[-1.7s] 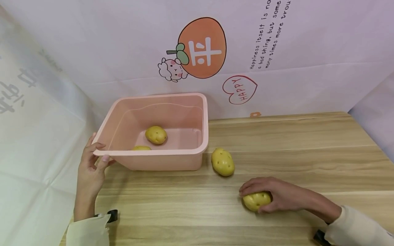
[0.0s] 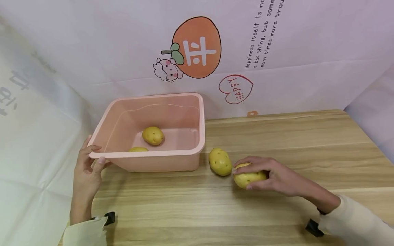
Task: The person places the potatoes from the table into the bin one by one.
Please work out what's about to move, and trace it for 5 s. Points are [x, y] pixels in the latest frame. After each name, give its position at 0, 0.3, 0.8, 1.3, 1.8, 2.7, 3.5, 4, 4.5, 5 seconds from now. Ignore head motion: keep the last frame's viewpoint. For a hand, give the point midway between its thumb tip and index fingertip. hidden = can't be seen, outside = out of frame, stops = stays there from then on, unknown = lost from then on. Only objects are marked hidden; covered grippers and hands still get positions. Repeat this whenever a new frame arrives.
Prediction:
yellow potato: [249, 176] [251, 170] [247, 162] [237, 152] [223, 139] [198, 123] [178, 117] [167, 112] [166, 111] [170, 115]
right hand: [243, 181] [244, 173] [238, 161] [228, 149] [213, 134] [189, 117] [169, 108] [158, 104] [160, 102] [166, 106]

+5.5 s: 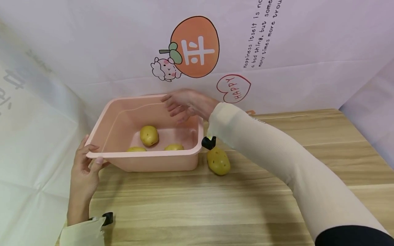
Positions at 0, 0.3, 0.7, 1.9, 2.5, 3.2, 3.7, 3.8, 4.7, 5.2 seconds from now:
right hand: [167, 102] [165, 102] [167, 105] [211, 123] [227, 137] [222, 149] [219, 151] [218, 151] [213, 158] [215, 161]

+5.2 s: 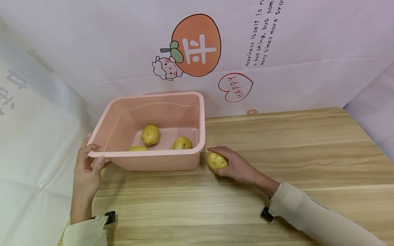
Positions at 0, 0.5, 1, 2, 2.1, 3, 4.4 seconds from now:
yellow potato: [219, 163] [219, 163] [221, 164] [229, 163] [230, 162] [238, 158] [196, 128]
right hand: [216, 160] [216, 163] [218, 164] [225, 163] [225, 163] [229, 159] [185, 128]

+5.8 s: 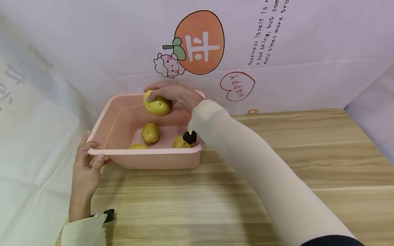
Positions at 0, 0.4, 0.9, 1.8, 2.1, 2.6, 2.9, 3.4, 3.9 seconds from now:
yellow potato: [158, 103] [159, 108] [162, 112] [148, 133] stops
right hand: [150, 97] [151, 103] [155, 106] [155, 103] [151, 100] [158, 96] [173, 97] [213, 113] [250, 131]

